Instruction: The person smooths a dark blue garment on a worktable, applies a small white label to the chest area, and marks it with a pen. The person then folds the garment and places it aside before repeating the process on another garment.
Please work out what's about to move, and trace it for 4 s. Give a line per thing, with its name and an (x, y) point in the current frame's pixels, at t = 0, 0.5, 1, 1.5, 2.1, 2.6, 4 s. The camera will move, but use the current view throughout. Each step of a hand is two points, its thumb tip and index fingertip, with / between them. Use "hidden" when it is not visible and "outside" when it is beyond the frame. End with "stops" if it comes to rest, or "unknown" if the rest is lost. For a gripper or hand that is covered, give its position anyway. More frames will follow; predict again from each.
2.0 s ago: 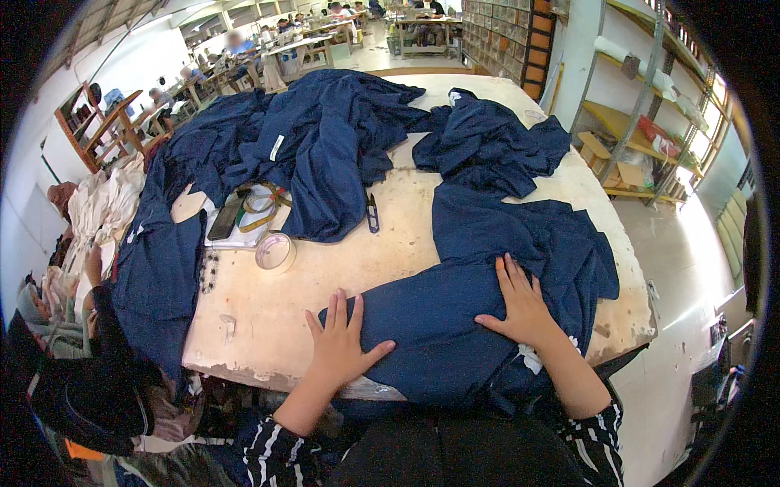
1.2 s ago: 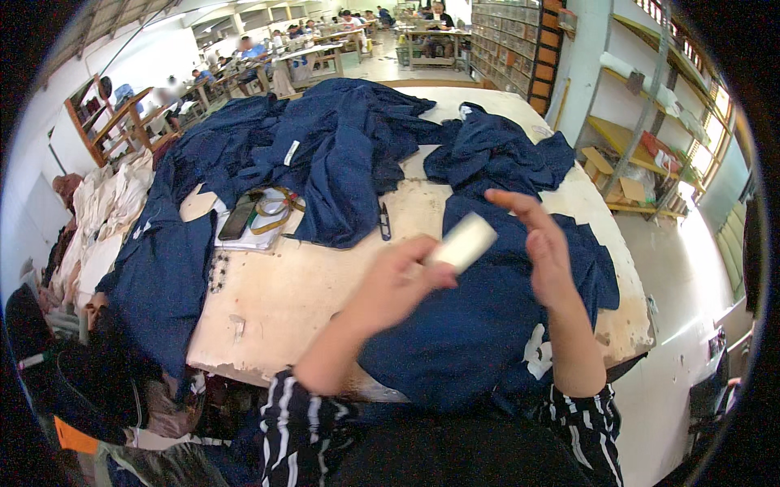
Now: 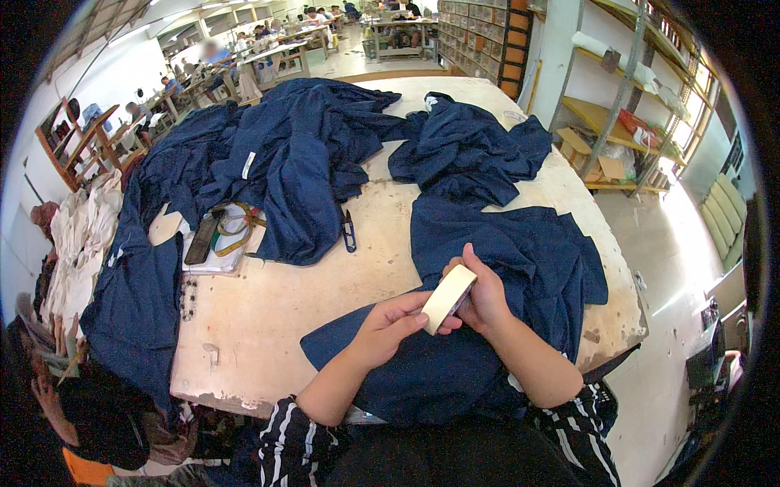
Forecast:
roll of masking tape: (447, 298) (452, 318) (447, 324) (405, 281) (392, 275) (402, 286) hidden
left hand: (427, 314)/(449, 299) (434, 322)/(450, 329) (422, 337)/(445, 342) (417, 315)/(414, 308) (411, 306)/(406, 296) (427, 318)/(423, 306) (276, 276)/(271, 287)
right hand: (474, 240)/(453, 277) (474, 276)/(461, 303) (459, 295)/(457, 307) (437, 296)/(441, 289) (431, 291)/(435, 280) (430, 302)/(432, 286) (451, 267)/(470, 263)

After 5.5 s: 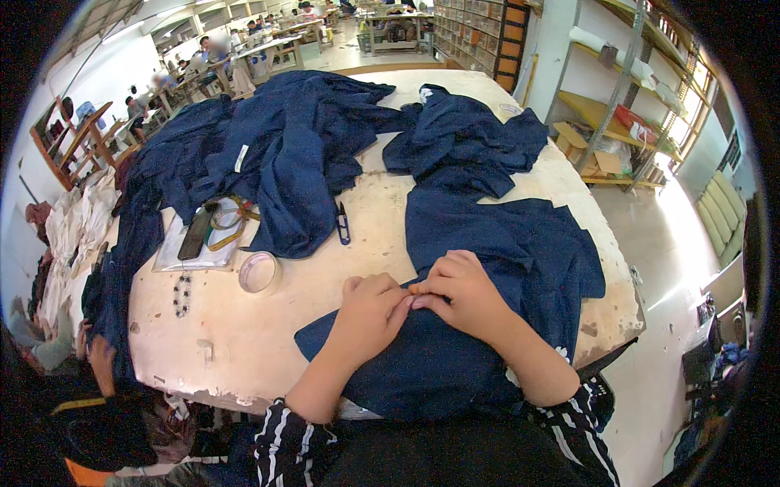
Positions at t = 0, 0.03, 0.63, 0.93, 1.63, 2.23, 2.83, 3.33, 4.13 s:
dark blue garment with white flowers: (506, 295) (506, 295) (506, 295) (470, 308) (467, 318) (463, 329) (457, 332) (460, 306) (450, 314)
small piece of white tape: hidden hidden (467, 203) (450, 222) (427, 278) (417, 268) (419, 284) (448, 258) hidden
small piece of white tape: hidden hidden (359, 240) (386, 251) (382, 251) (373, 251) (375, 249) (341, 236) (371, 245)
left hand: (409, 303)/(407, 298) (408, 302)/(406, 297) (387, 269)/(340, 218) (411, 291)/(371, 227) (404, 286)/(373, 232) (412, 285)/(364, 234) (410, 290)/(359, 228) (366, 285)/(328, 218) (377, 300)/(362, 222)
right hand: (423, 300)/(419, 286) (422, 300)/(419, 288) (461, 245)/(474, 197) (463, 281)/(455, 219) (436, 279)/(431, 268) (421, 284)/(426, 264) (418, 291)/(410, 273) (446, 263)/(440, 260) (376, 251)/(373, 212)

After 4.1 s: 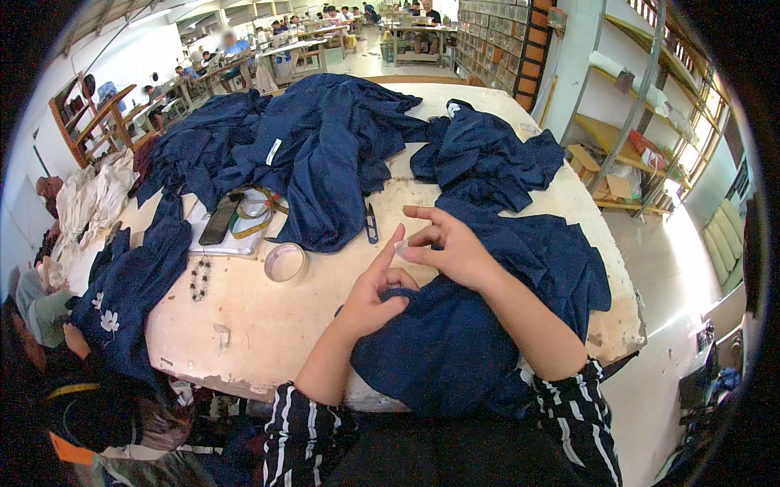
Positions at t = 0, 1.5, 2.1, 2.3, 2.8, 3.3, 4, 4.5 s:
dark blue garment with white flowers: (475, 314) (476, 339) (476, 328) (471, 340) (470, 340) (485, 345) (502, 311) (497, 304)
small piece of white tape: (401, 248) (428, 280) (422, 276) (417, 279) (426, 284) (420, 288) stops
left hand: (403, 301)/(394, 226) (397, 289)/(394, 238) (414, 282)/(382, 230) (412, 284)/(380, 229) (409, 292)/(402, 243) (408, 295)/(404, 284) (287, 256)/(285, 224) (372, 261)/(373, 248)
right hand: (406, 253)/(404, 217) (429, 287)/(444, 232) (443, 272)/(455, 239) (421, 289)/(419, 271) (429, 289)/(424, 281) (422, 292)/(422, 290) (585, 278)/(589, 249) (578, 310)/(581, 291)

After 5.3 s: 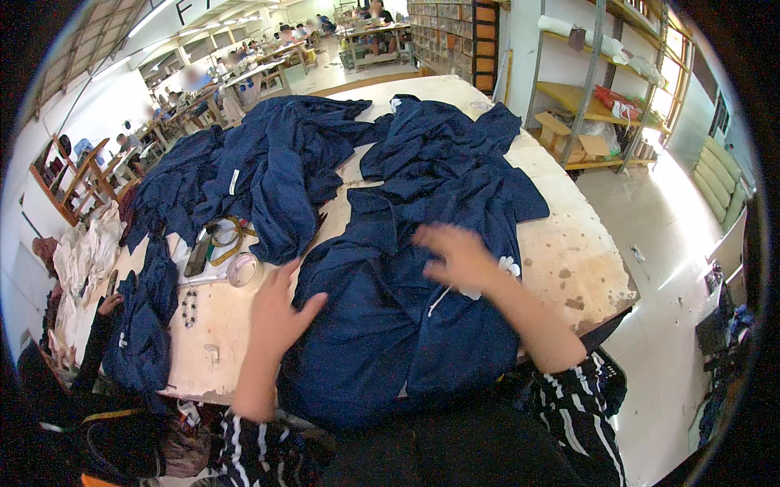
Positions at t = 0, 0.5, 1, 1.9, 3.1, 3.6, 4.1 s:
dark blue garment with white flowers: (408, 304) (409, 308) (380, 320) (369, 280) (396, 298) (420, 295) (425, 294)
left hand: (320, 292)/(299, 270) (289, 410)/(278, 405) (254, 316)/(250, 296) (443, 372)/(428, 333) (346, 364)/(345, 326) (239, 294)/(244, 293) (343, 326)/(350, 301)
right hand: (429, 270)/(416, 240) (525, 261)/(522, 249) (512, 212)/(499, 194) (430, 326)/(425, 318) (470, 245)/(468, 239) (552, 267)/(538, 264) (496, 332)/(488, 329)

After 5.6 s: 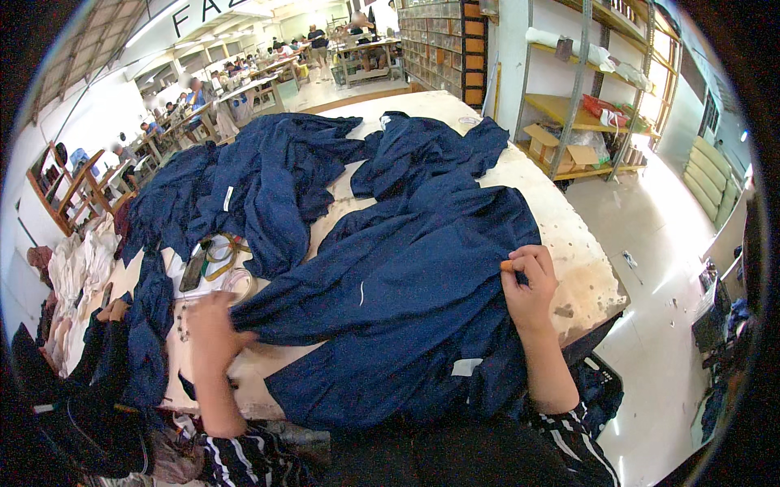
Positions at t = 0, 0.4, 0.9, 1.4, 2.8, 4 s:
dark blue garment with white flowers: (408, 298) (400, 312) (390, 307) (368, 312) (396, 297) (384, 306)
left hand: (250, 336)/(235, 299) (348, 351)/(348, 343) (258, 338)/(255, 344) (252, 341)/(251, 344) (235, 342)/(234, 333) (269, 350)/(250, 355)
right hand: (506, 267)/(510, 266) (516, 275)/(521, 276) (518, 260)/(518, 260) (505, 246)/(504, 240) (536, 195)/(537, 189) (528, 195)/(528, 180)

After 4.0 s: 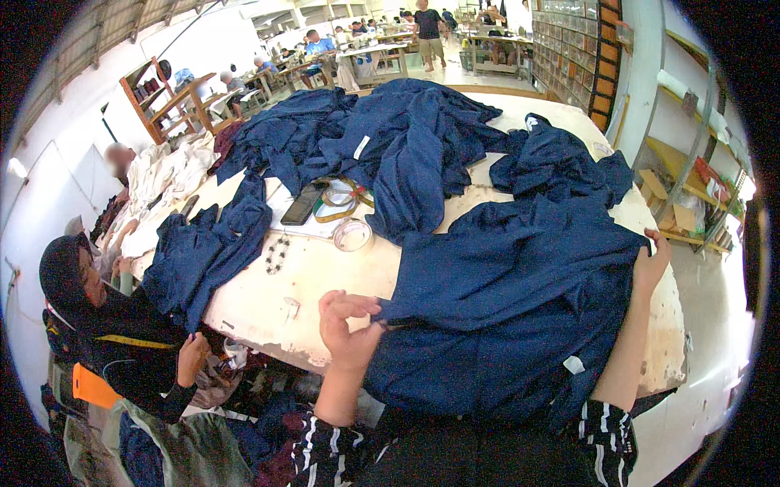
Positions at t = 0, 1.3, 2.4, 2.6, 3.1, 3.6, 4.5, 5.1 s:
dark blue garment with white flowers: (506, 304) (539, 302) (540, 323) (540, 318) (478, 329) (461, 350) (483, 324) (482, 352)
left hand: (380, 313)/(362, 313) (423, 302)/(421, 299) (444, 365)/(435, 345) (451, 351)/(446, 334) (384, 351)/(382, 324) (368, 273)/(360, 269) (354, 257)/(353, 243) (425, 273)/(426, 264)
right hand: (646, 244)/(650, 230) (636, 278)/(635, 281) (625, 277)/(637, 258) (588, 281)/(590, 261) (516, 319)/(504, 309) (490, 296)/(488, 270) (623, 272)/(627, 255) (514, 334)/(507, 299)

